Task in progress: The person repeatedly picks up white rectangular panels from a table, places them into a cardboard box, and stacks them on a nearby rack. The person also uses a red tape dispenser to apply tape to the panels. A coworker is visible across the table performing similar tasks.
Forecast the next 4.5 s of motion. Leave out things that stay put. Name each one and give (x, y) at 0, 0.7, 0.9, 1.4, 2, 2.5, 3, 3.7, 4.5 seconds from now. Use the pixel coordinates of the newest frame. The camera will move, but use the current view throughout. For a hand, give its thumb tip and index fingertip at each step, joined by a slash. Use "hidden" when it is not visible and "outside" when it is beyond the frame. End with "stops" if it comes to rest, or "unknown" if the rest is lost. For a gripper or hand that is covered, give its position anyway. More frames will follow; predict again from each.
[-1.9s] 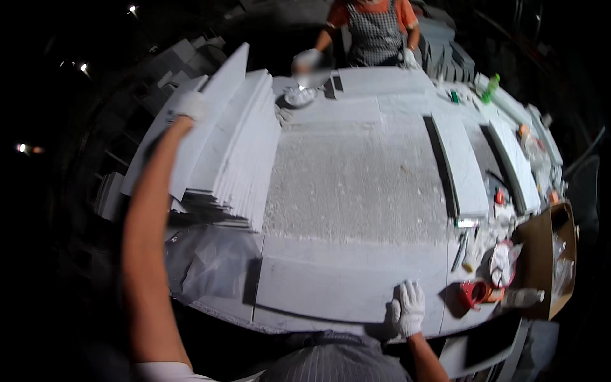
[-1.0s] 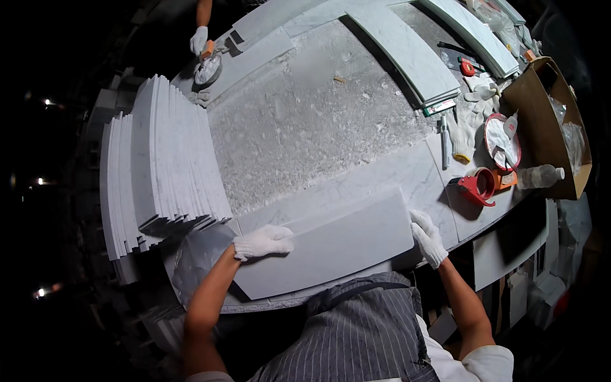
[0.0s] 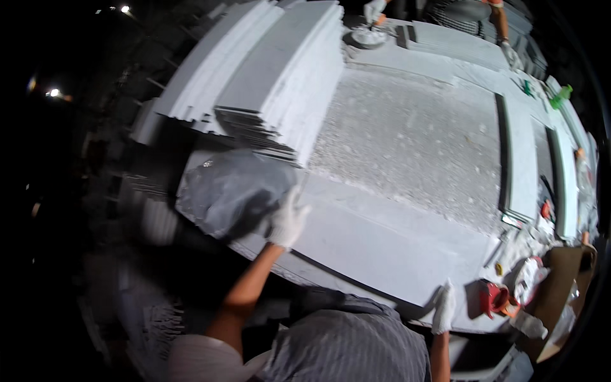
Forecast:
white marble panel: (368, 246) (370, 242) (374, 240) (375, 246) (382, 260) stops
long white cardboard box: (469, 358) (469, 358) (469, 358) (469, 358) (469, 358) (469, 358) (468, 357) outside (385, 335)
left hand: (308, 207)/(297, 187) (306, 222)/(296, 211) (307, 221)/(298, 216) (308, 218)/(301, 209) (308, 228)/(303, 210) (423, 352)/(438, 347) (441, 344)/(451, 332) (454, 381)/(454, 369) (265, 312)/(276, 306)
right hand: (449, 288)/(444, 281) (441, 278)/(455, 270) (440, 277)/(454, 271) (439, 273)/(455, 268) (432, 359)/(473, 341) outside (417, 363)/(412, 366) outside (431, 361)/(429, 355)

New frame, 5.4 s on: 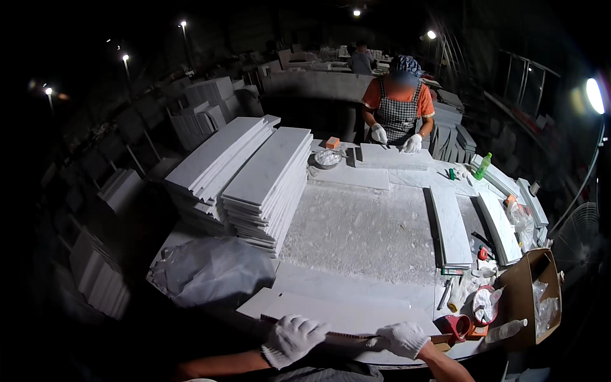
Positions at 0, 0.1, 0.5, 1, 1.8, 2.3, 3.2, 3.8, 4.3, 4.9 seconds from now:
long white cardboard box: (339, 315) (343, 314) (342, 312) (342, 316) (337, 312) (353, 312) (353, 304) (351, 293) (346, 294) (339, 296)
left hand: (325, 336)/(327, 322) (331, 337)/(339, 319) (327, 309)/(339, 295) (330, 313)/(335, 301) (331, 311)/(341, 294) (340, 314)/(347, 299) (318, 304)/(322, 282) (324, 290)/(341, 281) (332, 295)/(339, 277) (288, 292)/(297, 253)
right hand: (377, 343)/(381, 338) (378, 339)/(382, 333) (356, 317)/(351, 298) (348, 320)/(354, 310) (351, 313)/(352, 303) (414, 319)/(416, 294) (411, 310)/(410, 284) (412, 308)/(416, 298) (382, 301)/(381, 282) (370, 300)/(373, 294)

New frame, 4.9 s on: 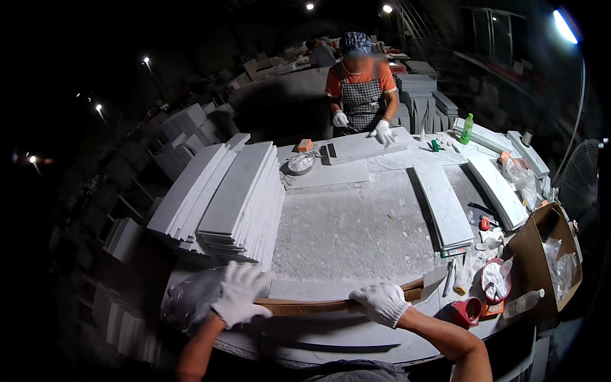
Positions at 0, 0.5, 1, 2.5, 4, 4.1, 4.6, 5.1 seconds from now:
long white cardboard box: (329, 306) (325, 299) (324, 306) (351, 301) (311, 210) (297, 206) (277, 232) (274, 235)
left hand: (271, 314)/(270, 276) (256, 308)/(237, 278) (256, 313)/(247, 305) (318, 311)/(320, 294) (291, 258)/(276, 249) (284, 246)/(271, 241) (281, 286)/(268, 274) (279, 297)/(273, 298)
right hand: (355, 308)/(358, 301) (354, 299)/(357, 294) (353, 307)/(357, 299) (415, 308)/(410, 289) (388, 320)/(386, 314) (384, 324)/(381, 318) (399, 321)/(402, 312) (404, 313)/(410, 314)

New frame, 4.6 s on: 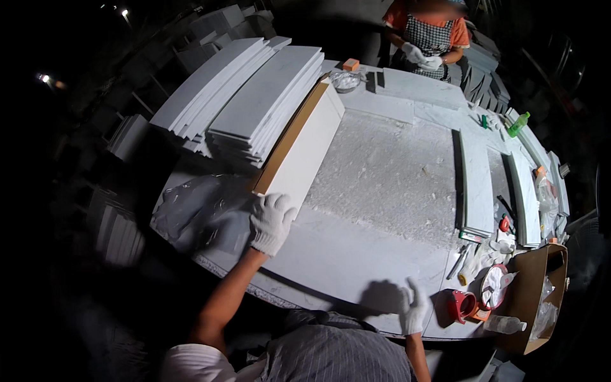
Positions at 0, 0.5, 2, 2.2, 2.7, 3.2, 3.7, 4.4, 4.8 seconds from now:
white marble panel: (334, 272) (334, 272) (331, 304) (337, 304) (334, 303) (330, 289) (334, 291) hidden hidden
stack of white marble panels: (334, 275) (334, 275) (330, 300) (335, 300) (334, 299) (330, 290) (332, 298) (339, 285) (338, 279)
left hand: (293, 212)/(282, 194) (286, 222)/(277, 220) (256, 284)/(255, 283) (265, 305)/(260, 299) (260, 296)/(266, 297) (257, 278)/(264, 295) (273, 252)/(265, 277) (262, 238)/(270, 246) (262, 234)/(270, 244)
right hand: (403, 291)/(409, 282) (407, 282)/(410, 284) (411, 286)/(412, 286) (409, 285)/(412, 286) (406, 287)/(412, 285) (401, 282)/(393, 285) (409, 289)/(398, 295) (429, 277)/(409, 290) (430, 281)/(427, 269)

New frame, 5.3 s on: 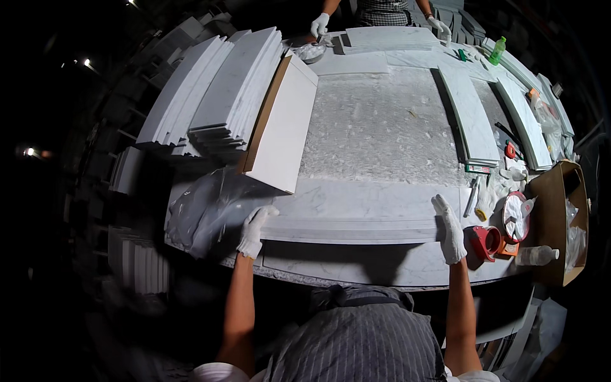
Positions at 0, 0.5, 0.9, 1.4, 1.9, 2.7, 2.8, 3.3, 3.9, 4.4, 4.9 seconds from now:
long white cardboard box: (283, 124) (283, 124) (283, 124) (283, 124) (283, 124) (288, 119) (289, 118) (329, 65) (363, 110) (370, 142) (377, 105)
left hand: (264, 210)/(272, 210) (248, 209)/(261, 200) (254, 212)/(264, 201) (312, 235)/(297, 209) (348, 243)/(349, 225) (268, 137)/(260, 131) (263, 134)/(259, 132) (281, 99)/(284, 85) (301, 89)/(316, 79) (365, 130)/(369, 125) (395, 149)/(396, 146)
right hand: (448, 210)/(440, 196) (458, 211)/(441, 200) (451, 210)/(433, 202) (465, 210)/(448, 196) (443, 214)/(445, 197) (445, 219)/(450, 198) (451, 217)/(457, 197) (486, 183)/(495, 151) (468, 112)/(471, 93) (428, 138)/(432, 144) (435, 114)/(442, 119)

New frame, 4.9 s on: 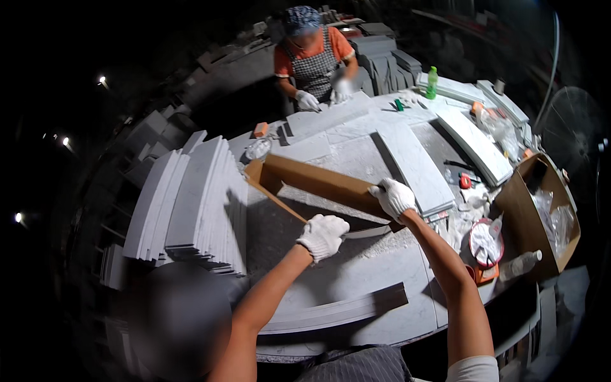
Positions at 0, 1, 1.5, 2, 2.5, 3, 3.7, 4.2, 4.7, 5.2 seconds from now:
long white cardboard box: (320, 196) (322, 175) (391, 99) (300, 297) (324, 337) (332, 323) (340, 326) (330, 311) (315, 321) (318, 323)
left hand: (341, 236)/(341, 233) (318, 186)/(330, 175) (186, 231)/(177, 216) unknown
right hand: (372, 191)/(382, 192) (378, 226)/(375, 216) (480, 180)/(466, 164) (438, 259)/(433, 252) (444, 276)/(439, 270) (441, 280)/(436, 273) (441, 277)/(436, 269) (430, 275)/(423, 269) (422, 279)/(417, 259) (413, 288)/(406, 266)

